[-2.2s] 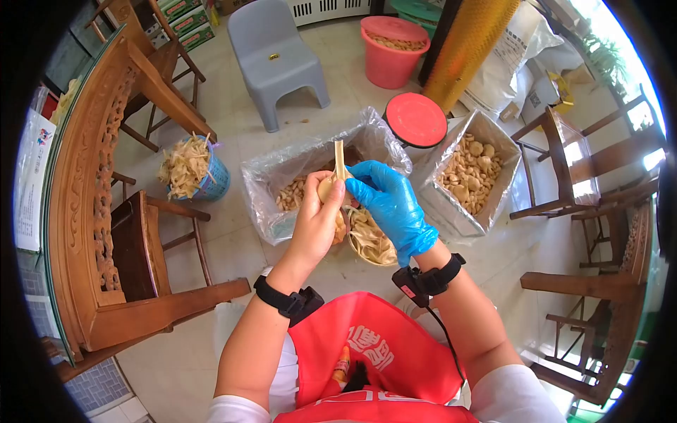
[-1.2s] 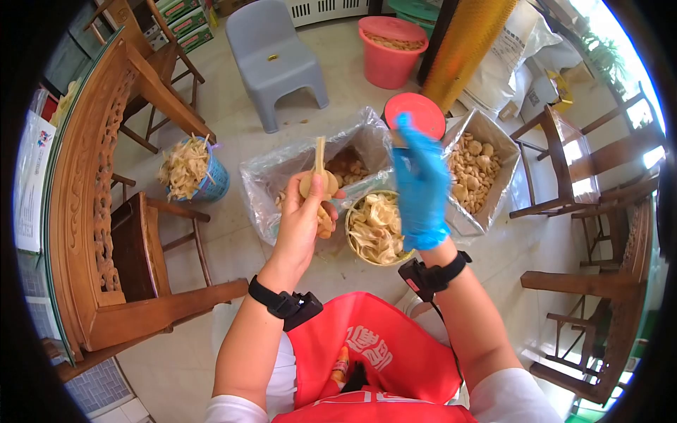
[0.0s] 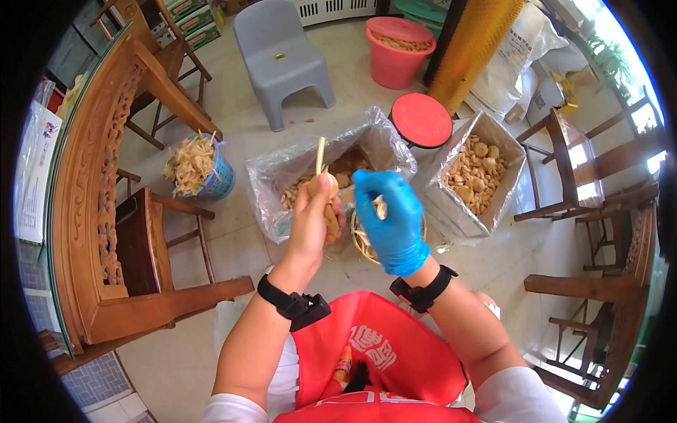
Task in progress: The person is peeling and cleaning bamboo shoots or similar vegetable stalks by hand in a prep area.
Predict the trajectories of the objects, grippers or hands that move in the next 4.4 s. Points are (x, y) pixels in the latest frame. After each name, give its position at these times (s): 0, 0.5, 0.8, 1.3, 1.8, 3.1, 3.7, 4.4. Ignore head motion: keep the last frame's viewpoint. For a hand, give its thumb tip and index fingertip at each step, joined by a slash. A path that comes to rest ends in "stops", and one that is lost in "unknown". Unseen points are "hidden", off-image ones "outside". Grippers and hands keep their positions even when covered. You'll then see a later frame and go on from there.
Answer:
garlic bulb with long stalk: (324, 185) (319, 190) (326, 192) (334, 193) (338, 196) (333, 191) (329, 194) (278, 170)
left hand: (321, 175)/(332, 186) (319, 182)/(333, 188) (322, 188)/(335, 191) (337, 196)/(337, 190) (347, 202)/(336, 190) (342, 186)/(344, 195) (342, 190)/(340, 192) (289, 160)/(286, 158)
right hand: (364, 185)/(371, 178) (334, 190)/(331, 175) (337, 196)/(338, 184) (347, 190)/(346, 185) (353, 196)/(356, 197) (348, 201)/(347, 182) (368, 181)/(366, 180) (365, 173)/(373, 146)

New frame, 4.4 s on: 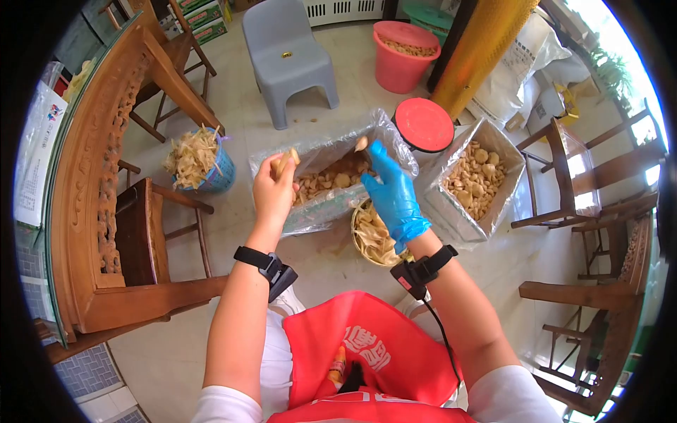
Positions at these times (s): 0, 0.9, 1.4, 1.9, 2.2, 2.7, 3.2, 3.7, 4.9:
garlic bulb with long stalk: (284, 165) (326, 177) (332, 175) (316, 178) (330, 177) (338, 179) (328, 176) (336, 183) (350, 190)
left hand: (296, 155)/(292, 154) (337, 169)/(346, 185) (341, 177)/(346, 173) (317, 174)/(330, 184) (334, 176)/(343, 178) (346, 183)/(344, 177) (332, 182)/(337, 172) (339, 188)/(334, 191) (351, 198)/(354, 194)
right hand: (370, 172)/(378, 146) (342, 187)/(341, 170) (349, 178)/(350, 170) (354, 192)/(351, 177) (353, 181)/(352, 157) (350, 179)/(346, 187) (388, 146)/(390, 133) (345, 186)/(342, 172) (359, 182)/(363, 182)

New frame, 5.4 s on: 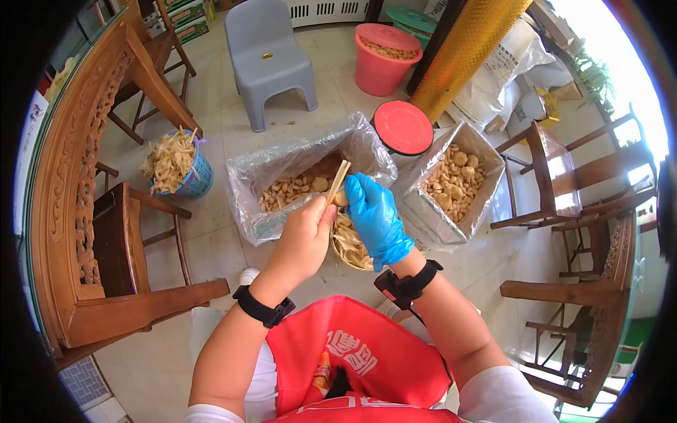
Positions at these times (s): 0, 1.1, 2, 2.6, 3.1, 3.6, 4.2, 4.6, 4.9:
garlic bulb with loose skin: hidden hidden hidden hidden hidden (340, 192) (346, 199) (363, 179) (368, 177)
left hand: (336, 206)/(330, 212) (371, 222)/(360, 203) (379, 235)/(381, 228) (384, 209)/(386, 203) (344, 187)/(342, 186) (346, 197)/(341, 174) (364, 213)/(345, 179) (358, 195)/(346, 174) (349, 205)/(338, 186)
right hand: (345, 184)/(348, 192) (404, 165)/(400, 180) (367, 175)/(367, 161) (371, 222)/(365, 213) (384, 212)/(388, 207) (367, 200)/(369, 192) (357, 199)/(354, 186) (378, 169)/(372, 171) (382, 168)/(375, 167)

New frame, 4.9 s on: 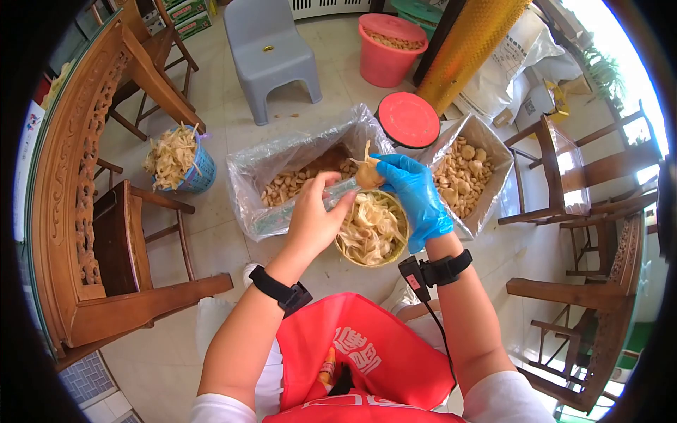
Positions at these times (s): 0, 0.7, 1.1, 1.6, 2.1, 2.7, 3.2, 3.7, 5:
garlic bulb with loose skin: (368, 173) (341, 178) (341, 177) (337, 174) (342, 178) (329, 167) (328, 174) (314, 179) (333, 187)
left hand: (349, 202)/(338, 182) (351, 193)/(339, 168) (346, 192)/(336, 167) (341, 188)/(331, 161) (349, 193)/(342, 164) (328, 167)/(338, 157) (322, 168)/(328, 163) (329, 174)/(325, 171) (335, 199)/(331, 177)
right hand: (383, 163)/(376, 162) (356, 187)/(354, 167) (353, 185)/(351, 166) (350, 182)/(352, 170) (354, 184)/(358, 177) (369, 168)/(353, 168) (378, 158)/(364, 162) (386, 182)/(391, 192) (350, 189)/(348, 186)

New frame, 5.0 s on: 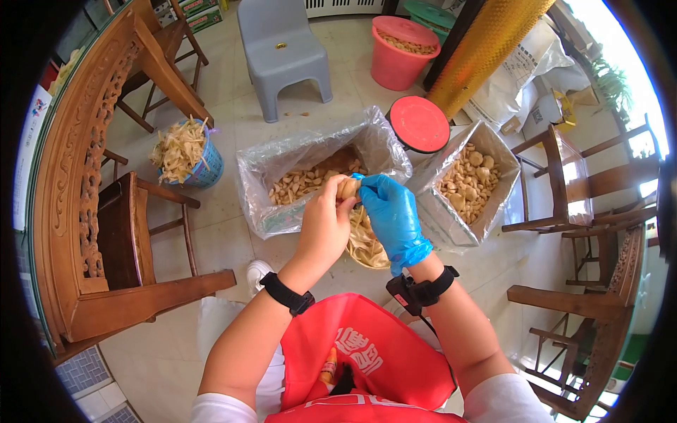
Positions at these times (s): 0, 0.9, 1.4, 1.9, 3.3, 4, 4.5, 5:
left hand: (350, 200)/(346, 179) (354, 201)/(344, 188) (358, 205)/(349, 190) (361, 202)/(352, 184) (356, 197)/(345, 183) (353, 209)/(351, 196) (352, 193)/(346, 184) (341, 193)/(337, 187)
right hand: (365, 192)/(363, 188) (385, 161)/(383, 147) (357, 189)/(354, 186) (360, 190)/(360, 183) (379, 163)/(380, 151) (357, 203)/(357, 191) (363, 190)/(356, 181) (348, 200)/(352, 186)

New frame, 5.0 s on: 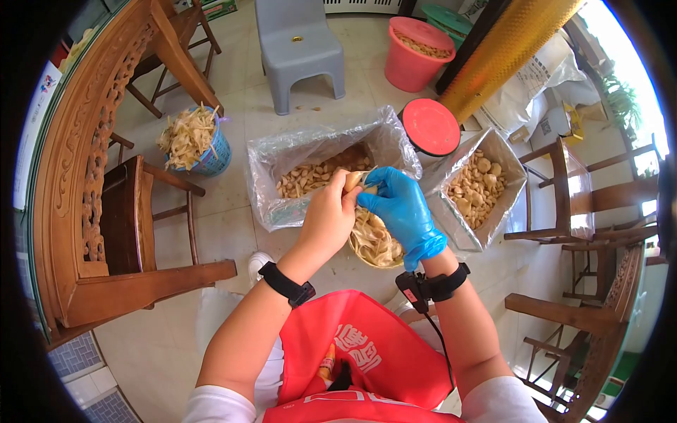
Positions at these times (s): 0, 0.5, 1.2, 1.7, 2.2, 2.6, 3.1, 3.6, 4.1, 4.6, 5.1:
garlic bulb with loose skin: (353, 181) (349, 174) (350, 179) (349, 177) (359, 188) (364, 186) (371, 194) (375, 201) (373, 198) (349, 179) (354, 185)
left hand: (356, 189)/(351, 184) (355, 180)/(352, 180) (352, 188)/(354, 188) (360, 184)/(365, 189) (361, 191)/(360, 189) (368, 191)/(369, 190) (374, 197)/(370, 194) (376, 204)/(373, 201) (369, 209)/(378, 202) (351, 188)/(350, 184) (357, 194)/(346, 198)
right hand: (362, 197)/(367, 184) (362, 197)/(369, 182) (366, 202)/(368, 188) (367, 205)/(371, 183) (376, 193)/(364, 197) (380, 192)/(370, 200) (380, 192)/(370, 202) (374, 206)/(377, 211) (387, 202)/(386, 208) (397, 181)/(385, 191) (397, 175)/(387, 183)

